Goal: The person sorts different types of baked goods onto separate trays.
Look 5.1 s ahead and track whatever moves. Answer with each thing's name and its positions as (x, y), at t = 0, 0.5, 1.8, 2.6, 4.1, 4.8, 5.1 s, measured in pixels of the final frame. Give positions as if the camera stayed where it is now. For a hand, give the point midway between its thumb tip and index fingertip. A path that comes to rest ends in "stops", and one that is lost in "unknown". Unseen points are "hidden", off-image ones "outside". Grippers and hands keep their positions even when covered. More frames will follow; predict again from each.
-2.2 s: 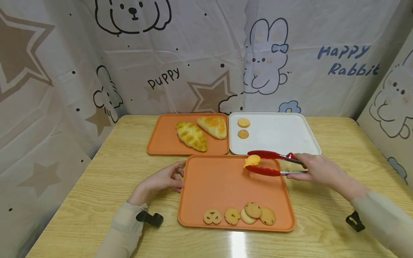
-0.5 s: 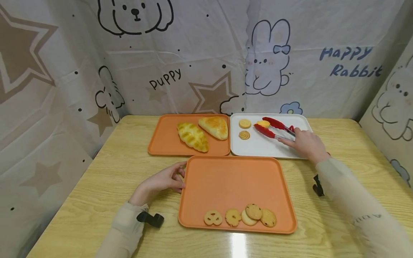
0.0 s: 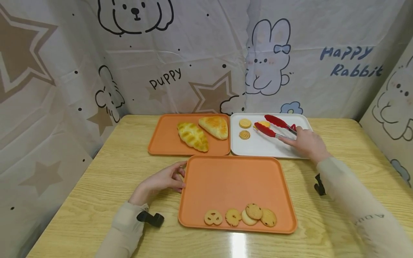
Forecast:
red kitchen tongs: (283, 132) (289, 140) (293, 199) (292, 208) (293, 152) (288, 145) (289, 144)
small chocolate chip cookie: (254, 211) (254, 211) (254, 211) (254, 210) (263, 143) (263, 135) (263, 136)
right hand: (285, 137) (294, 146) (299, 201) (296, 206) (296, 158) (290, 148) (291, 147)

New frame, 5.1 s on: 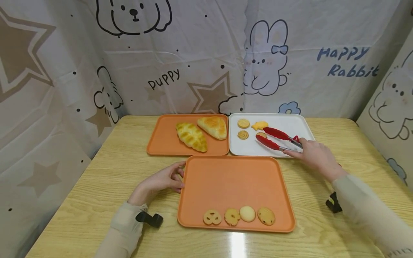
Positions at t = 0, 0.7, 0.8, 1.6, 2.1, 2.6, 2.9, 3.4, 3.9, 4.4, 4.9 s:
red kitchen tongs: (287, 144) (290, 160) (294, 163) (306, 204) (308, 213) (305, 206) (298, 192) (288, 170) (280, 155) (275, 149) (275, 149)
large chocolate chip cookie: (266, 216) (266, 216) (266, 216) (266, 216) (265, 214) (264, 206) (259, 190) (252, 168) (247, 150) (245, 145) (244, 146)
right hand: (289, 146) (294, 166) (297, 168) (311, 204) (312, 213) (309, 207) (302, 195) (291, 173) (283, 159) (277, 153) (278, 154)

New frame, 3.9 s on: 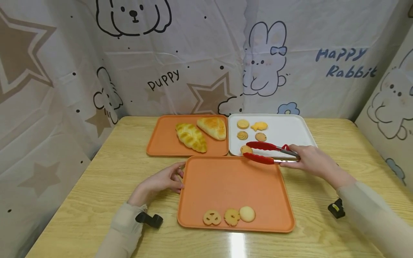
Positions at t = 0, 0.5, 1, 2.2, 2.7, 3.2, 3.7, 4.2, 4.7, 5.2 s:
red kitchen tongs: (279, 155) (274, 149) (274, 149) (286, 205) (284, 210) (287, 203) (293, 186) (296, 166) (294, 152) (292, 151)
pale plain round cookie: (247, 214) (247, 214) (247, 214) (247, 214) (247, 213) (249, 204) (255, 184) (260, 161) (263, 146) (262, 147)
right hand: (282, 159) (276, 154) (277, 154) (290, 205) (288, 208) (291, 203) (297, 188) (301, 170) (298, 156) (296, 155)

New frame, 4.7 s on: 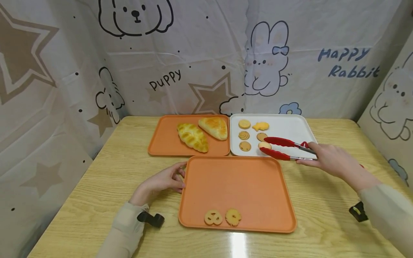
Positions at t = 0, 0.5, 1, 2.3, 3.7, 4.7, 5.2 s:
red kitchen tongs: (296, 152) (294, 152) (291, 166) (270, 208) (299, 158) (298, 138) (297, 141)
flower-shaped ring cookie: (233, 217) (233, 217) (233, 217) (236, 214) (270, 152) (277, 132) (277, 134)
right hand: (300, 156) (297, 155) (295, 170) (274, 207) (304, 162) (302, 144) (300, 147)

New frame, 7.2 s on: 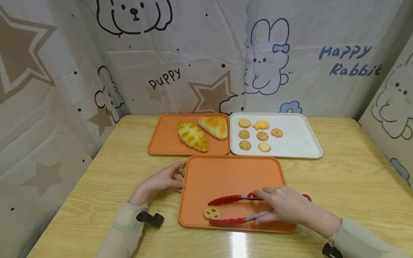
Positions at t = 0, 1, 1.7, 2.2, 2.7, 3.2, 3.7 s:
red kitchen tongs: (248, 209) (276, 180) (303, 157) (308, 152) (312, 154) (328, 176) (344, 195)
pretzel-shaped cookie: (212, 213) (242, 176) (272, 148) (280, 143) stops
right hand: (252, 206) (281, 184) (307, 164) (313, 160) (318, 164) (334, 186) (348, 198)

